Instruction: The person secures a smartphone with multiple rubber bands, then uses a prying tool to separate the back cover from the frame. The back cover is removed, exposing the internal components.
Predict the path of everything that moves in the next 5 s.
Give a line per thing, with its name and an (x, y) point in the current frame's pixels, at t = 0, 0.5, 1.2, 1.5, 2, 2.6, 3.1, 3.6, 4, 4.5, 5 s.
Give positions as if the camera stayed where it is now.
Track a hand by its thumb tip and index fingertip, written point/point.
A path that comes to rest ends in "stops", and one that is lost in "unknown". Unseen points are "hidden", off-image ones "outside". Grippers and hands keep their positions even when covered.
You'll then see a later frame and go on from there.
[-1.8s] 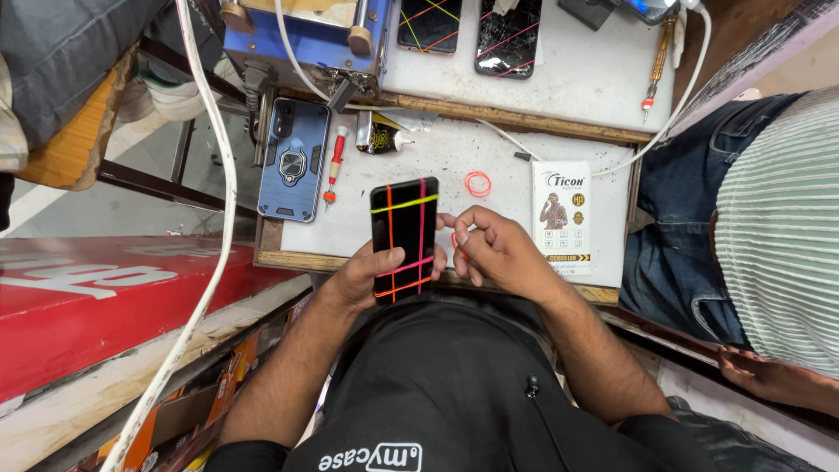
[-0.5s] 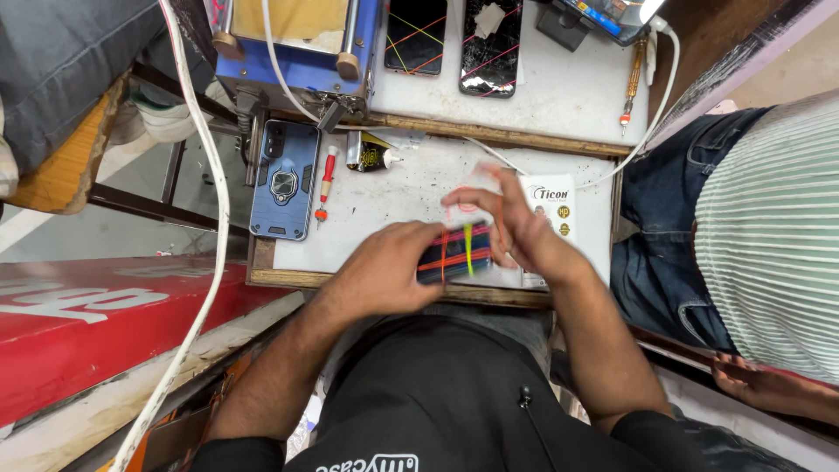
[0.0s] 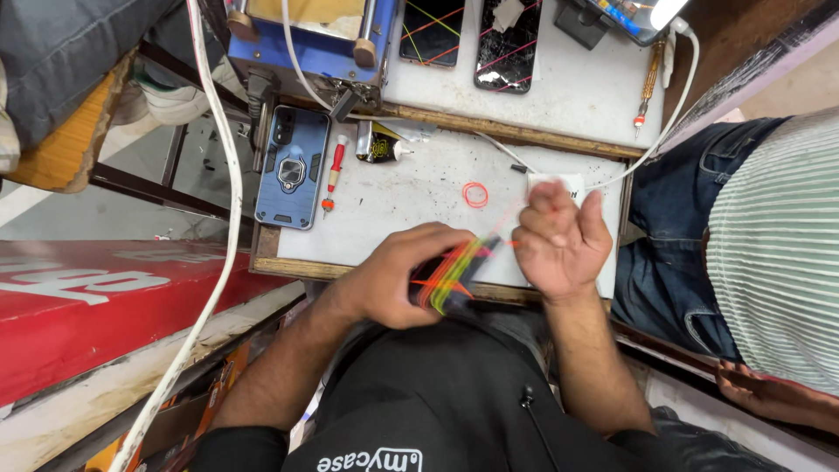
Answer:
smartphone wrapped in colored rubber bands: (448, 275) (452, 227) (420, 250) (418, 251) (437, 246) (469, 232) (445, 237) (451, 226) (461, 243) (462, 247) (451, 234)
single orange rubber band: (472, 262) (448, 235) (423, 231) (421, 225) (439, 227) (468, 216) (446, 223) (449, 218) (460, 232) (461, 237) (451, 225)
left hand: (448, 311)/(472, 242) (456, 254)/(448, 206) (395, 237)/(471, 211) (387, 220)/(470, 200) (430, 233)/(479, 229) (450, 234)/(437, 209) (433, 236)/(429, 190) (441, 239)/(426, 191) (416, 218)/(423, 177) (415, 212)/(418, 186) (472, 279)/(426, 187)
right hand: (599, 192)/(555, 190) (460, 278)/(459, 257) (491, 234)/(468, 237) (471, 236)/(473, 210) (502, 228)/(497, 191) (499, 205)/(481, 179) (477, 245)/(461, 194) (490, 241)/(448, 215) (484, 250)/(458, 220) (483, 259)/(463, 228) (499, 226)/(496, 185)

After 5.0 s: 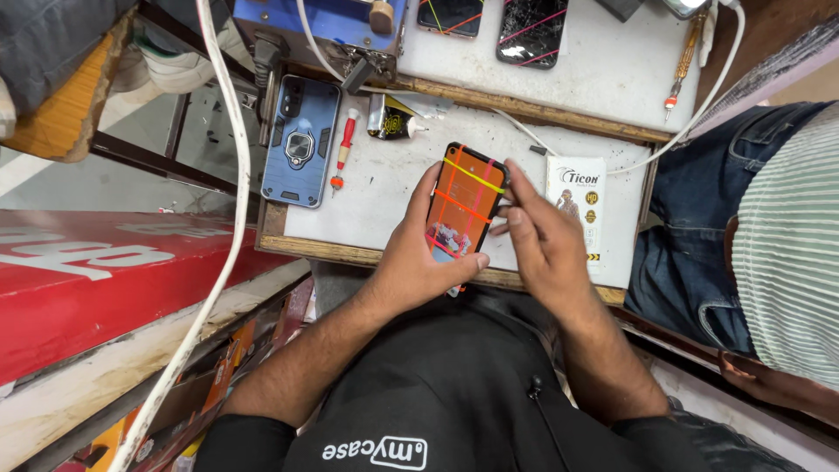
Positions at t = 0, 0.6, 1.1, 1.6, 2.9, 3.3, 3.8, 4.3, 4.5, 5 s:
smartphone wrapped in colored rubber bands: (463, 216) (478, 217) (463, 216) (436, 209) (157, 101) (138, 84) hidden hidden hidden hidden
single orange rubber band: (463, 207) (478, 216) (467, 199) (434, 192) (127, 93) (107, 76) hidden hidden hidden hidden
black and yellow glue tube: (393, 119) (393, 119) (393, 119) (393, 119) (393, 119) (393, 119) (393, 119) (393, 119) (393, 119) (423, 169)
left hand: (483, 263)/(438, 167) (497, 271)/(444, 167) (427, 194)/(471, 189) (395, 189)/(445, 186) (75, 163)/(112, 73) (37, 133)/(87, 57) (208, 147)/(215, 131) (385, 204)/(387, 199) (386, 172)/(375, 143) (414, 172)/(415, 154)
right hand: (513, 210)/(512, 166) (526, 191)/(526, 167) (516, 182)/(497, 150) (480, 245)/(478, 227) (555, 199)/(558, 186) (479, 190)/(486, 182) unknown

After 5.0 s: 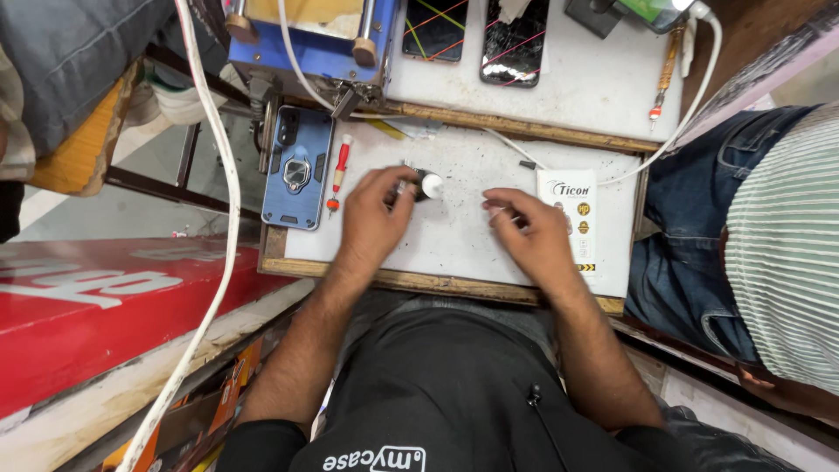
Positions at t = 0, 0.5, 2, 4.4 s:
black and yellow glue tube: (417, 187) (520, 202) (492, 223) hidden
small black glue cap: (527, 164) (527, 164) (480, 201) hidden
left hand: (413, 190)/(413, 172) (467, 219)/(469, 185) (473, 193)/(477, 190) (465, 188)/(470, 180)
right hand: (497, 212)/(490, 191) (516, 211)/(515, 175) (489, 226)/(469, 199) unknown

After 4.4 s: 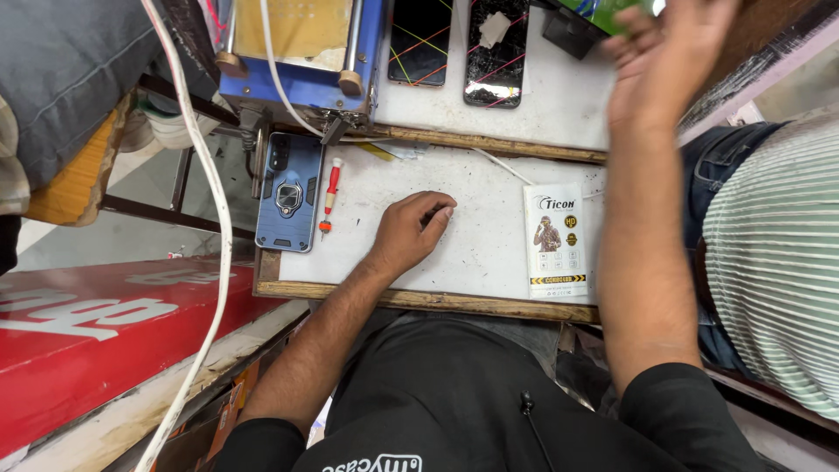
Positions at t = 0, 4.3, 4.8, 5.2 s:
plain dark smartphone: hidden outside (501, 236) (489, 200)
left hand: (456, 204)/(461, 195) (476, 205)/(478, 199) (466, 236)/(475, 204) (481, 250)/(479, 203)

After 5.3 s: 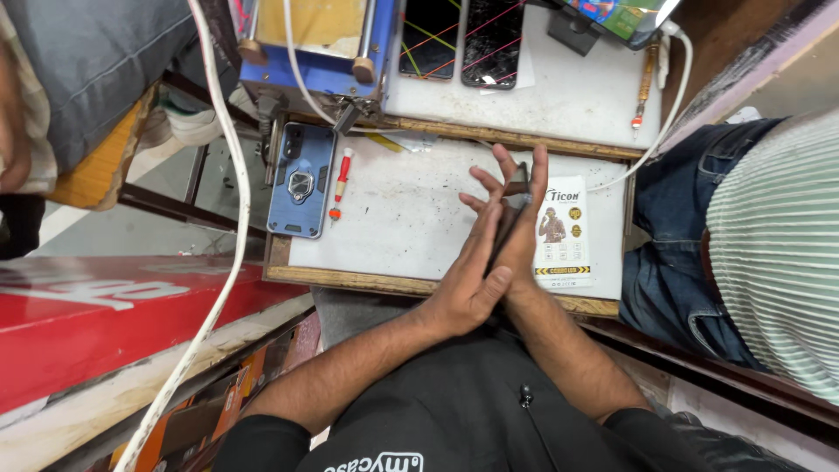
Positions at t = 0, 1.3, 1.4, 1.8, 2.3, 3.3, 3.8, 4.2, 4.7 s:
plain dark smartphone: (510, 210) (487, 230) (489, 231) (498, 226) (489, 227) (492, 226) (495, 223) stops
left hand: (503, 263)/(491, 197) (502, 255)/(463, 175) (505, 254)/(468, 175) (513, 247)/(481, 178) (457, 231)/(458, 214) (363, 140)/(362, 137) (426, 193)/(427, 189) (453, 209)/(452, 204) (455, 209)/(451, 206)
right hand: (523, 184)/(529, 136) (522, 245)/(505, 221) (522, 245)/(506, 222) (535, 240)/(517, 216) (495, 232)/(499, 217) (503, 226)/(495, 217) (507, 219)/(503, 211) (507, 214)/(505, 204) (511, 212)/(509, 202)

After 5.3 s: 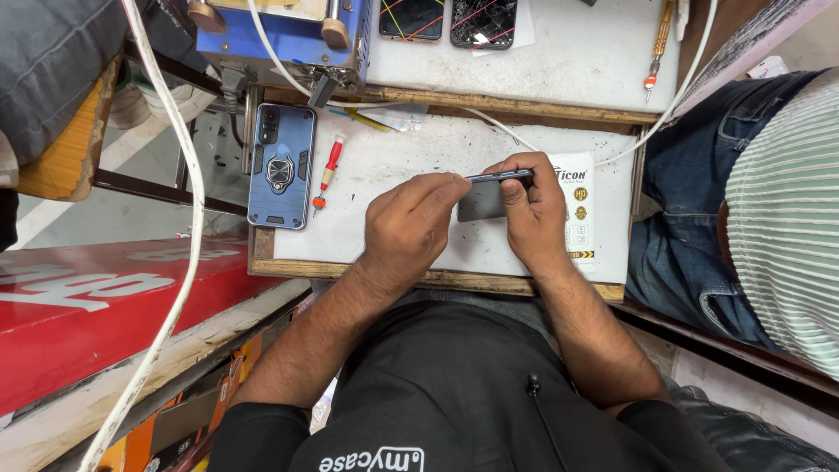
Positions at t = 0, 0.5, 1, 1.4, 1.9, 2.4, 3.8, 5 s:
plain dark smartphone: (494, 191) (497, 185) (496, 180) (491, 182) (490, 181) (491, 180) (509, 207) (511, 207)
left hand: (452, 188)/(462, 181) (469, 187)/(471, 168) (470, 178)/(473, 158) (449, 167)/(463, 155) (459, 166)/(472, 152) (462, 173)/(471, 155) (481, 210)/(494, 189) (484, 204)/(495, 188)
right hand: (506, 184)/(504, 172) (510, 180)/(508, 170) (510, 175)/(510, 167) (507, 169)/(506, 162) (505, 168)/(505, 161) (504, 167)/(506, 161) (544, 214)/(504, 175) (537, 211)/(512, 178)

